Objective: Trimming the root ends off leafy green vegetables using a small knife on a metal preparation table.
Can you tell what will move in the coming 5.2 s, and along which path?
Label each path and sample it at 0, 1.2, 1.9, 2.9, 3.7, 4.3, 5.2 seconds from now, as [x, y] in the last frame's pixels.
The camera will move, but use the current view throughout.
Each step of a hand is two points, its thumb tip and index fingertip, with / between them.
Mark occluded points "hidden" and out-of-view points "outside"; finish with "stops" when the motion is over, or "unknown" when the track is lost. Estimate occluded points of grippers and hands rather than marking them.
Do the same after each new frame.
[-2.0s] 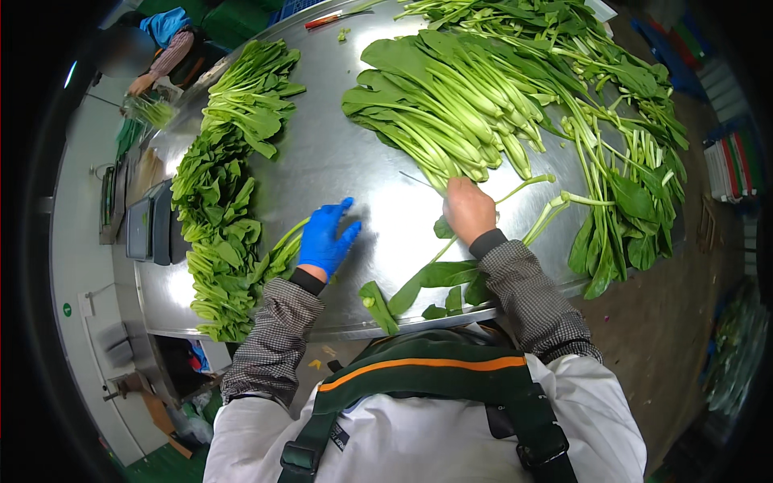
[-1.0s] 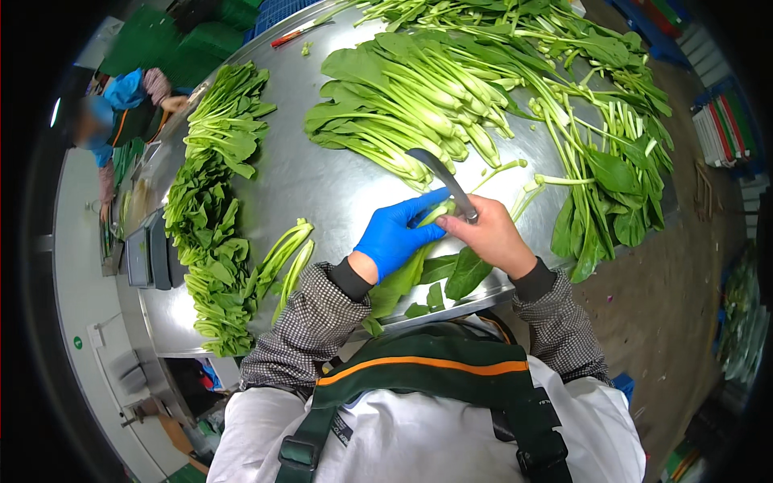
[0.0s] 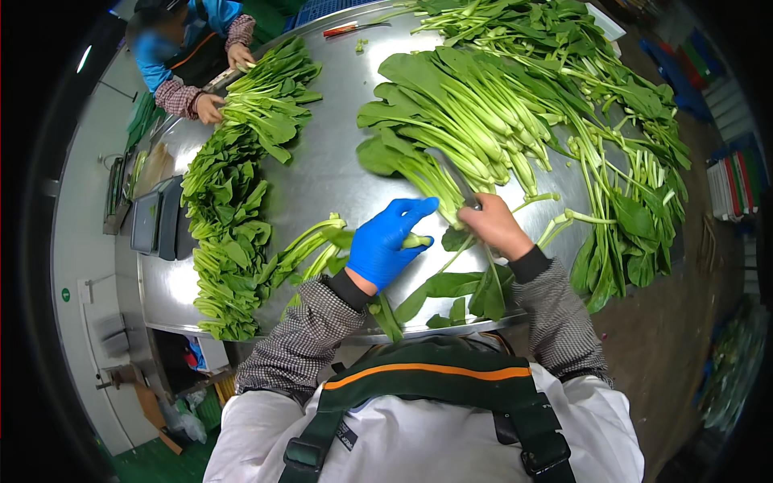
curved knife: [459, 181] [526, 197] [498, 165] [447, 200] [499, 185] [449, 179] [415, 226]
leafy green vegetable: [356, 244] [432, 252] [417, 258] [346, 210] [373, 209] [407, 243] [286, 244]
leafy green vegetable: [417, 169] [472, 276] [463, 250] [372, 200] [401, 194] [424, 239] [294, 249]
loose trimmed leaves: [469, 287] [469, 287] [469, 287] [469, 287] [469, 287] [469, 287] [445, 282]
left hand: [427, 242]/[430, 204] [492, 216]/[495, 212] [480, 216]/[486, 180] [303, 166]/[309, 162] [330, 160]/[337, 160] [407, 165]/[418, 166] [323, 213]/[316, 191]
right hand: [459, 212]/[466, 215] [524, 221]/[531, 218] [501, 210]/[501, 194] [429, 247]/[437, 221] [485, 217]/[489, 217] [435, 224]/[440, 225] [433, 245]/[437, 213]

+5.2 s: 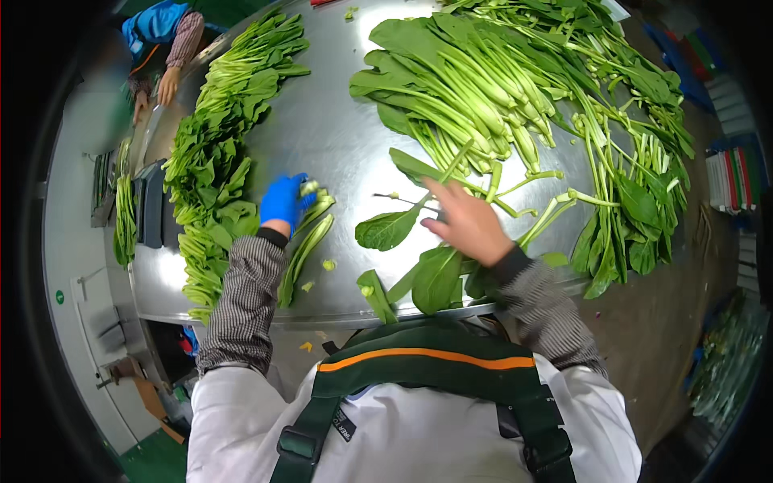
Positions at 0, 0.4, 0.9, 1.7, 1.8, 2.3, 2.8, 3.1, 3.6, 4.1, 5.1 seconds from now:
curved knife: [411, 203] [469, 211] [529, 222] [480, 163] [465, 167] [482, 140] [517, 152] [516, 168] [537, 144] [546, 147] [450, 179]
leafy green vegetable: hidden [423, 138] [416, 149] [449, 225] [444, 224] [395, 230] [405, 193] [423, 244] [449, 220] [450, 245] [271, 218]
leafy green vegetable: hidden hidden hidden hidden hidden [431, 113] [459, 186] [465, 239] [472, 237] [466, 250] [254, 218]
loose trimmed leaves: [441, 260] [524, 259] [530, 245] hidden hidden hidden hidden hidden hidden hidden hidden
loose trimmed leaves: hidden hidden hidden hidden hidden [468, 268] [468, 268] hidden hidden hidden [424, 260]
left hand: [310, 189]/[303, 165] [393, 185]/[396, 158] [447, 190]/[456, 179] [457, 184]/[461, 175] [452, 184]/[453, 175] [408, 191]/[418, 188] [481, 206]/[495, 150] [501, 196]/[497, 175] [490, 190]/[475, 180] [498, 191]/[487, 175] [321, 192]/[325, 162]
right hand: [430, 223]/[434, 189] [538, 232]/[541, 209] [526, 233]/[529, 227] [472, 202]/[481, 187] [463, 204]/[473, 192] [479, 167]/[501, 158] [511, 192]/[517, 177] [539, 192]/[548, 186] [508, 188]/[509, 172] [517, 195]/[521, 179] [443, 196]/[444, 179]

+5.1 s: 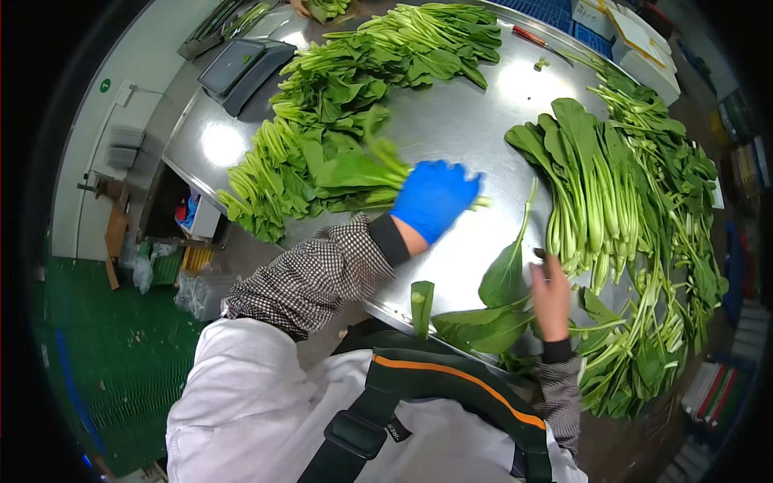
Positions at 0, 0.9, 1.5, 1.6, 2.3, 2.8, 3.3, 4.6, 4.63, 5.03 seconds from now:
curved knife: [542, 260] [594, 319] [597, 324] [602, 312] [616, 287] [625, 293] [582, 278] hidden hidden [617, 286]
leafy green vegetable: hidden hidden [583, 232] [546, 275] [523, 304] [551, 302] [545, 278] [452, 257] [449, 256] [497, 254]
leafy green vegetable: hidden hidden hidden hidden hidden hidden hidden [554, 201] [554, 201] [535, 260]
loose trimmed leaves: [493, 308] [556, 357] [562, 373] stops
left hand: [455, 197]/[477, 177] [540, 250]/[558, 238] [584, 247]/[598, 232] [587, 263]/[593, 246] [581, 296]/[587, 276] [569, 276]/[588, 230] [546, 292]/[562, 276] [499, 278]/[521, 270] [497, 277]/[518, 268] [548, 291]/[586, 278]
right hand: [530, 268]/[537, 255] [574, 326]/[578, 319] [582, 331]/[580, 330] [594, 323]/[596, 320] [584, 309]/[586, 298] [588, 305]/[587, 300] [569, 305]/[576, 295] [531, 259]/[551, 256] [534, 260]/[552, 258] [596, 297]/[576, 300]

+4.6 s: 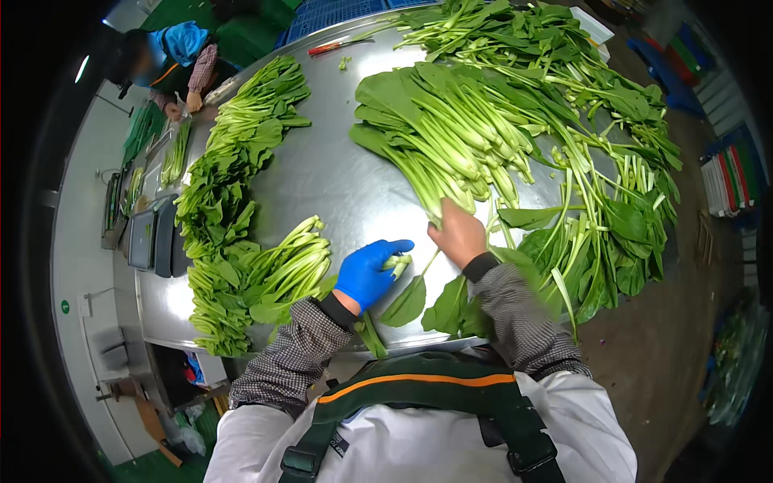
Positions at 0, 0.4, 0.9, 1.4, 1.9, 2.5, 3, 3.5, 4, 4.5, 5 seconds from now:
curved knife: hidden [499, 190] [505, 185] [511, 179] [484, 192] [404, 235] [495, 259] [499, 247] [501, 213] [469, 187] [431, 190]
leafy green vegetable: [344, 281] [359, 257] [397, 270] [406, 243] [378, 260] [261, 242] hidden hidden hidden hidden hidden
leafy green vegetable: [408, 167] [396, 236] [425, 282] [456, 272] [390, 272] [255, 250] hidden hidden hidden hidden hidden
leafy green vegetable: hidden hidden hidden hidden hidden hidden [412, 163] [412, 166] [415, 260] [408, 293] [406, 274]
loose trimmed leaves: [457, 305] [457, 305] [457, 305] [457, 305] [457, 305] [449, 297] [504, 309] [483, 305] stops
left hand: [398, 268]/[410, 247] [436, 248]/[457, 210] [453, 242]/[457, 226] [442, 203]/[436, 146] [427, 230]/[426, 202] [309, 219]/[321, 182] [384, 232]/[389, 204] [435, 203]/[446, 194] [437, 201]/[442, 181] [438, 221]/[448, 195] [438, 238]/[440, 214]
right hand: [431, 226]/[446, 211] [479, 219]/[473, 233] [526, 232]/[528, 225] [492, 218]/[496, 208] [482, 216]/[510, 193] [411, 263]/[415, 254] [505, 263]/[515, 260] [506, 264]/[512, 262] [498, 217]/[503, 212] [451, 228]/[460, 225] [431, 216]/[446, 213]

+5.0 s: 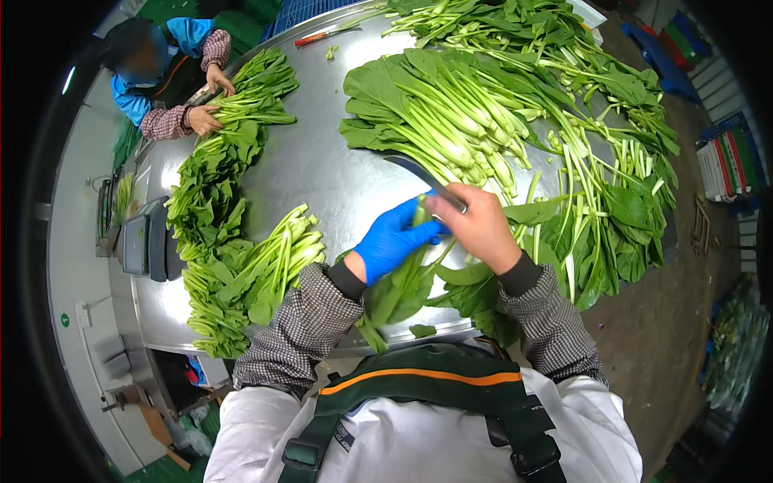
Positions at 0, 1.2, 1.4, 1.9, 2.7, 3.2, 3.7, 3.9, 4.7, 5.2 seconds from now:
curved knife: [428, 180] [490, 208] [508, 183] [486, 136] hidden hidden [517, 146] [504, 185] [488, 169] [481, 176]
leafy green vegetable: [405, 268] [402, 271] [398, 271] [402, 257] [267, 263] hidden hidden hidden hidden hidden
leafy green vegetable: hidden [428, 278] [424, 277] [460, 250] [280, 273] hidden hidden hidden hidden hidden
leafy green vegetable: hidden hidden hidden hidden [425, 155] [426, 161] [427, 258] [434, 266] [474, 286] [359, 256]
left hand: [437, 229]/[437, 204] [463, 235]/[461, 215] [455, 237]/[445, 220] [454, 202]/[447, 152] [318, 261]/[284, 219] [416, 257]/[410, 225] [453, 207]/[449, 179] [453, 208]/[450, 181] [425, 193]/[430, 166] [380, 208]/[384, 190]
right hand: [428, 207]/[444, 202] [500, 215]/[507, 212] [487, 222]/[488, 201] [462, 181]/[470, 172] [454, 199]/[472, 189] [458, 199]/[474, 186] [510, 178]/[507, 172] [507, 201]/[512, 188] [472, 219]/[476, 208] [445, 171]/[453, 167]

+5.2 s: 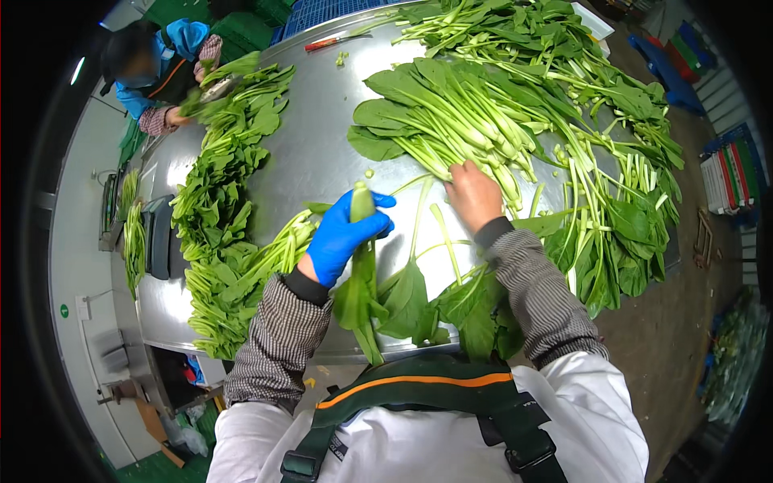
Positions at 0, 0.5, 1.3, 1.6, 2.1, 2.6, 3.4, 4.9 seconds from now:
curved knife: [484, 190] [477, 196] [471, 171] [488, 170] [470, 176] [465, 158] [529, 196] [462, 161]
leafy green vegetable: [361, 266] [333, 242] [405, 276] [380, 219] [260, 250] hidden hidden hidden
leafy green vegetable: [417, 145] [413, 179] [441, 278] [480, 289] [266, 256] hidden hidden hidden
leafy green vegetable: hidden hidden hidden hidden [433, 152] [435, 148] [436, 277] [401, 259]
left hand: [383, 219]/[388, 202] [406, 227]/[404, 187] [450, 225]/[451, 222] [412, 202]/[398, 179] [322, 234]/[324, 196] [343, 244]/[326, 210] [465, 232]/[470, 205] [423, 217]/[428, 202]
right hand: [448, 183]/[457, 179] [464, 202]/[474, 189] [466, 215]/[466, 199] [465, 215]/[471, 219] [463, 182]/[477, 175] [469, 184]/[483, 182] [510, 224]/[509, 217] [460, 171]/[476, 166]

